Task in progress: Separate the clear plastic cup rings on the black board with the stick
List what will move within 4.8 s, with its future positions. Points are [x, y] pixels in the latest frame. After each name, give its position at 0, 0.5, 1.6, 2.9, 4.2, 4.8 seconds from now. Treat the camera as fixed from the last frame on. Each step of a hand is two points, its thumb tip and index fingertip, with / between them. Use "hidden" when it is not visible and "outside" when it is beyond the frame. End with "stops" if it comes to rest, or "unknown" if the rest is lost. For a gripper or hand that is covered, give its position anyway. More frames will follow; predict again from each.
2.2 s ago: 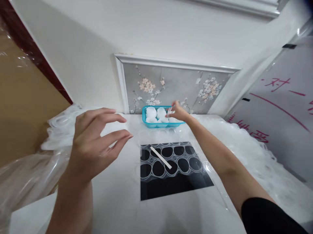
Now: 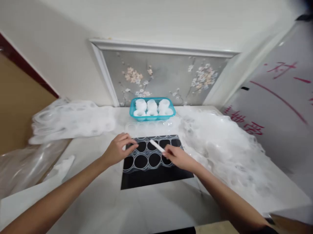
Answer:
white stick with dark tip: [160, 149] [178, 165] [187, 170] [167, 145] [137, 156] [129, 155]
clear plastic sheet of cup rings: [151, 143] [149, 149] [149, 159] [151, 156] [148, 154] [148, 154]
left hand: [139, 147]/[140, 146] [117, 179]/[114, 183] [109, 192]/[107, 198] [123, 151]/[122, 153] [131, 185]/[128, 169] [130, 188]/[127, 169]
right hand: [163, 154]/[167, 157] [183, 171]/[188, 178] [195, 177]/[193, 178] [172, 148]/[169, 150] [142, 156]/[140, 154] [140, 154]/[137, 161]

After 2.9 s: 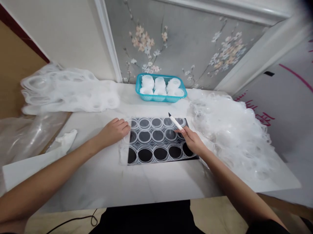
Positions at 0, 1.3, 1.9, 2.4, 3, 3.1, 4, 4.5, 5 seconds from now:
white stick with dark tip: [178, 125] [160, 133] [147, 133] [146, 141] [141, 143] [166, 112] [155, 158] [174, 136] [175, 137]
left hand: [128, 129]/[127, 131] [137, 161]/[133, 147] [136, 163]/[132, 147] [136, 163]/[134, 147] [134, 161]/[131, 151] [134, 159]/[132, 149] [143, 167]/[143, 147] [156, 161]/[152, 143] [159, 160]/[156, 142]
right hand: [182, 130]/[177, 132] [153, 134]/[150, 133] [148, 132]/[144, 139] [137, 144]/[135, 143] [138, 133]/[134, 135] [154, 113]/[150, 112] [146, 147]/[142, 146] [164, 138]/[160, 139] [164, 139]/[160, 139]

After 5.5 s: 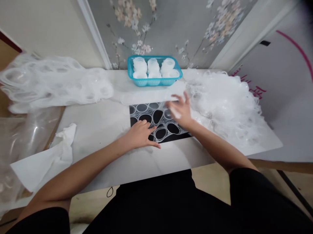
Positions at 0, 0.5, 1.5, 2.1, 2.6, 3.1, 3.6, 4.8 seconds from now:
white stick with dark tip: [174, 111] [180, 118] [193, 113] [191, 115] [190, 116] [211, 100] [189, 115] [188, 116]
left hand: [160, 148]/[155, 127] [173, 138]/[167, 124] [186, 133]/[175, 122] [186, 134]/[179, 121] [188, 137]/[178, 123] stops
right hand: [169, 108]/[165, 109] [175, 118]/[171, 121] [189, 111]/[186, 116] [188, 114]/[187, 124] [189, 110]/[185, 109] [198, 101]/[194, 105] [186, 115]/[182, 120] [186, 116]/[181, 121]

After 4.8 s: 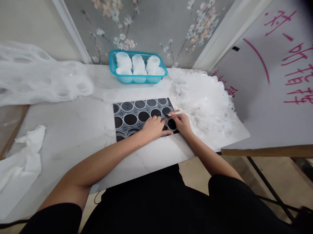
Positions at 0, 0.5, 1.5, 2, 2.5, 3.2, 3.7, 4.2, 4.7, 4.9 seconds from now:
white stick with dark tip: [173, 113] [197, 92] [162, 127] [159, 114] [158, 116] [167, 113] [158, 116] [151, 134] [147, 115] [146, 116]
left hand: [173, 133]/[165, 119] [174, 134]/[166, 116] [163, 137]/[154, 124] [147, 141]/[144, 125] [147, 142]/[142, 126] [147, 141]/[142, 126] [147, 141]/[142, 126] [147, 142]/[142, 126] [149, 151]/[137, 128] [148, 149]/[133, 130]
right hand: [171, 114]/[167, 119] [188, 90]/[182, 92] [160, 117]/[155, 117] [149, 116]/[146, 118] [147, 118]/[145, 120] [154, 113]/[150, 115] [147, 119]/[145, 121] [146, 122]/[143, 122] [134, 120]/[132, 123] [133, 121]/[132, 124]

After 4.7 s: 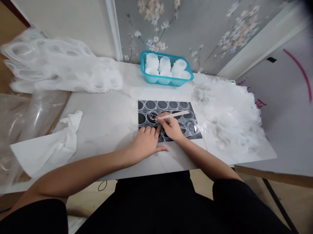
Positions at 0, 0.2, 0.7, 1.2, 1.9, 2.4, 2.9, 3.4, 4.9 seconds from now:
white stick with dark tip: [172, 116] [170, 116] [160, 130] [158, 111] [157, 113] [157, 112] [183, 97] [261, 52] [305, 53]
bundle of clear plastic rings: hidden hidden hidden hidden hidden hidden hidden [205, 77] [216, 45]
left hand: [169, 150]/[158, 126] [168, 149]/[153, 127] [165, 138]/[150, 133] [161, 145]/[145, 131] [160, 142]/[144, 137] [160, 142]/[145, 135] [158, 139]/[144, 133] [205, 72]/[182, 96] [196, 73]/[181, 94]
right hand: [159, 118]/[156, 121] [157, 119]/[155, 122] [159, 117]/[156, 117] [148, 116]/[145, 119] [147, 119]/[144, 122] [147, 119]/[144, 122] unknown

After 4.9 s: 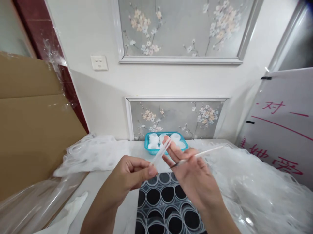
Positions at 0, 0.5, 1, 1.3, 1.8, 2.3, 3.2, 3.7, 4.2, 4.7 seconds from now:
white stick with dark tip: [197, 156] [223, 161] [220, 158] [189, 163] [180, 162] [191, 163] [199, 151] [187, 150] [187, 150] [192, 151]
bundle of clear plastic rings: [160, 153] [164, 159] [165, 159] [152, 160] [149, 156] [126, 145] [148, 155] [160, 163] [163, 166] [167, 162]
left hand: [156, 166]/[155, 177] [155, 178]/[151, 191] [155, 180]/[150, 193] [147, 154]/[146, 164] [155, 159]/[150, 142] [113, 141]/[141, 137] [156, 167]/[144, 137] [163, 177]/[157, 144] [169, 180]/[163, 151] [170, 175]/[168, 149]
right hand: [192, 154]/[185, 159] [221, 152]/[204, 154] [221, 151]/[214, 153] [177, 173]/[170, 180] [160, 177]/[154, 181] [161, 186]/[156, 187] [187, 162]/[185, 168] [186, 152]/[184, 159] [185, 150]/[180, 158] [187, 151]/[185, 158]

